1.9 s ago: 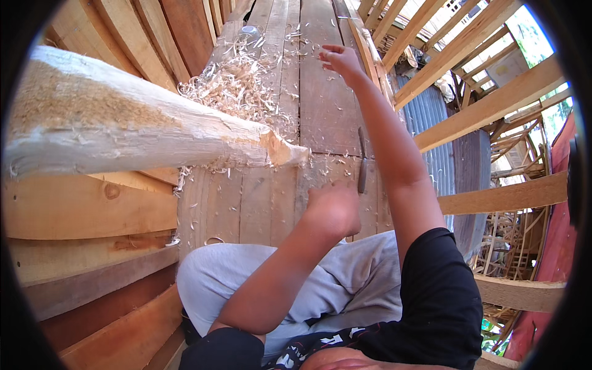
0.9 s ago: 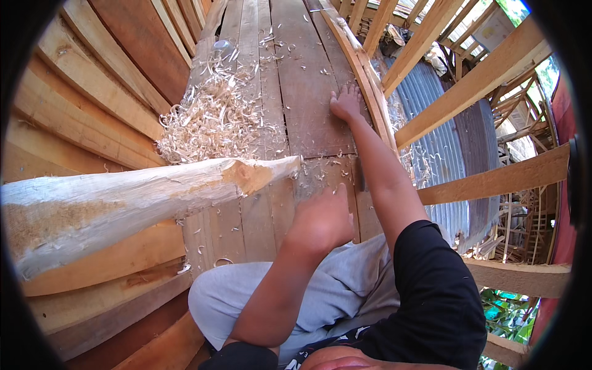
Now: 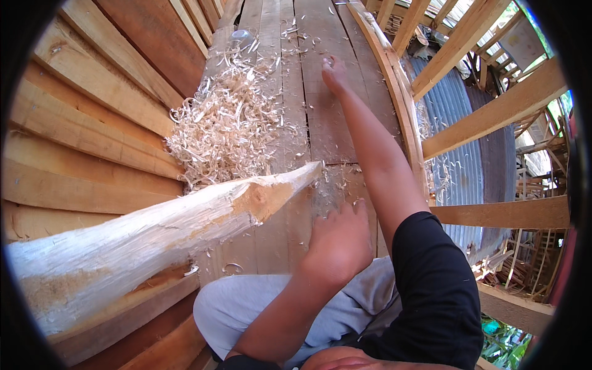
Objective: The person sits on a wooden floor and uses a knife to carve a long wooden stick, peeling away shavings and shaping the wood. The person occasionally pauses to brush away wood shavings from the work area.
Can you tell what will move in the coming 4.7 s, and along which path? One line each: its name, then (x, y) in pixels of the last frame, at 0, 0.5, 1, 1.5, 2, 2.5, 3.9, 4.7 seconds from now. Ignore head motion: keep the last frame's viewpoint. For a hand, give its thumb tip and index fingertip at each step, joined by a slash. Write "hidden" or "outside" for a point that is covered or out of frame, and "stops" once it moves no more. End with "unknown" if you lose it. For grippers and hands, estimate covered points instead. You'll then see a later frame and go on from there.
left hand: (363, 234)/(356, 202) (347, 228)/(346, 198) (354, 234)/(354, 204) (355, 233)/(347, 200) (355, 237)/(343, 202) (359, 239)/(348, 203) (411, 222)/(426, 144) (254, 260)/(234, 222)
right hand: (322, 59)/(331, 56) (290, 38)/(286, 43) (309, 49)/(307, 50) (284, 60)/(275, 60) (286, 135)/(285, 98) (304, 157)/(296, 154) (400, 164)/(379, 136) (375, 172)/(380, 163)

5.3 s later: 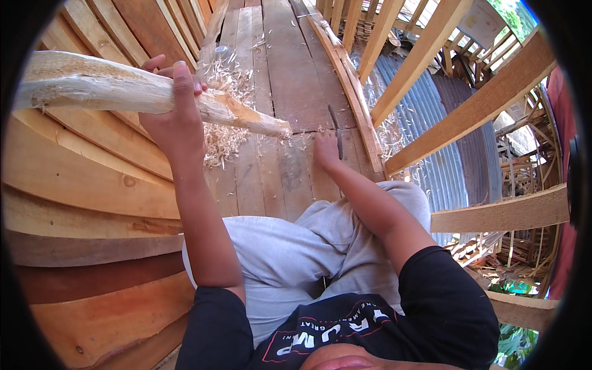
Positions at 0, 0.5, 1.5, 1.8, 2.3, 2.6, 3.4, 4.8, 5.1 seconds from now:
long pale wooden stick: (148, 92) (132, 112) (137, 126) (147, 122) (145, 117) (141, 112) (140, 114) (134, 136) (126, 145)
dark carving knife: (338, 131) (326, 132) (342, 106) stops
left hand: (185, 68)/(168, 62) (142, 74)/(123, 71) (142, 88)/(119, 79) (154, 84)/(130, 73) (167, 81)/(144, 68) (166, 78)/(145, 63) (165, 77)/(142, 63) (148, 93)/(125, 79) (133, 103)/(109, 88)
right hand: (314, 146)/(314, 137) (291, 151)/(306, 129) (338, 120)/(344, 107) (318, 126)/(324, 111) (299, 136)/(314, 121) (272, 156)/(283, 138) (278, 156)/(296, 138) (270, 105)/(277, 94) (256, 120)/(257, 105)

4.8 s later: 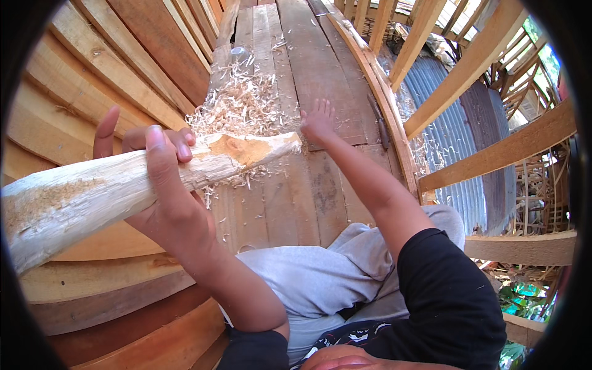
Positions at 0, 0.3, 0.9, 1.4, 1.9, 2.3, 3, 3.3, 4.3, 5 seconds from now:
long pale wooden stick: (148, 179) (139, 189) (145, 185) (155, 164) (197, 167) (204, 167) (215, 156) (226, 148) (184, 154) (200, 152)
dark carving knife: (380, 120) (380, 120) (380, 124) (377, 150) (327, 147) (327, 150) (345, 148) (335, 137) (325, 156) (337, 152)
left hand: (162, 133)/(125, 109) (140, 150)/(103, 124) (211, 141)/(183, 102) (263, 130)/(250, 108) (284, 144)/(280, 136) (278, 147)/(273, 137) (283, 142)/(274, 126) (280, 123)/(253, 108) (238, 119)/(240, 126) (263, 124)/(261, 129)
right hand: (299, 114)/(306, 101) (284, 131)/(284, 114) (377, 132)/(382, 128) (357, 142)/(357, 149) (324, 142)/(319, 159) (324, 145)/(325, 162) (334, 145)/(338, 165) (326, 132)/(327, 155) (327, 144)/(326, 157) (335, 144)/(338, 156)

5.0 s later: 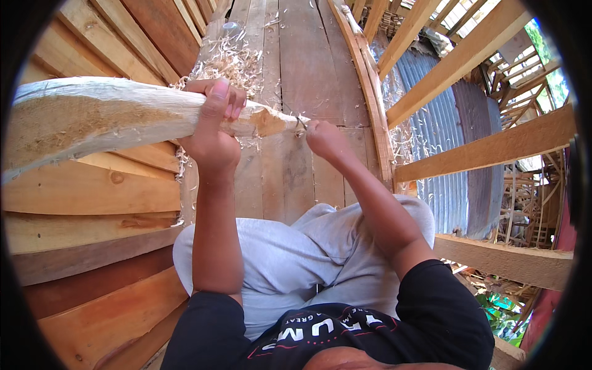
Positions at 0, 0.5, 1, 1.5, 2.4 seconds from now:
long pale wooden stick: (157, 113) (152, 115) (143, 122) (164, 124) (180, 118)
dark carving knife: (304, 127) (284, 126) (275, 122) (273, 115) (308, 122)
left hand: (217, 89)/(216, 94) (198, 86)/(199, 95) (194, 87)/(194, 96) (224, 88)/(222, 96) (244, 93)/(239, 99)
right hand: (308, 121)/(312, 134) (296, 120)/(299, 137) (290, 115)/(290, 135) (299, 122)/(299, 132) (316, 121)/(316, 133)

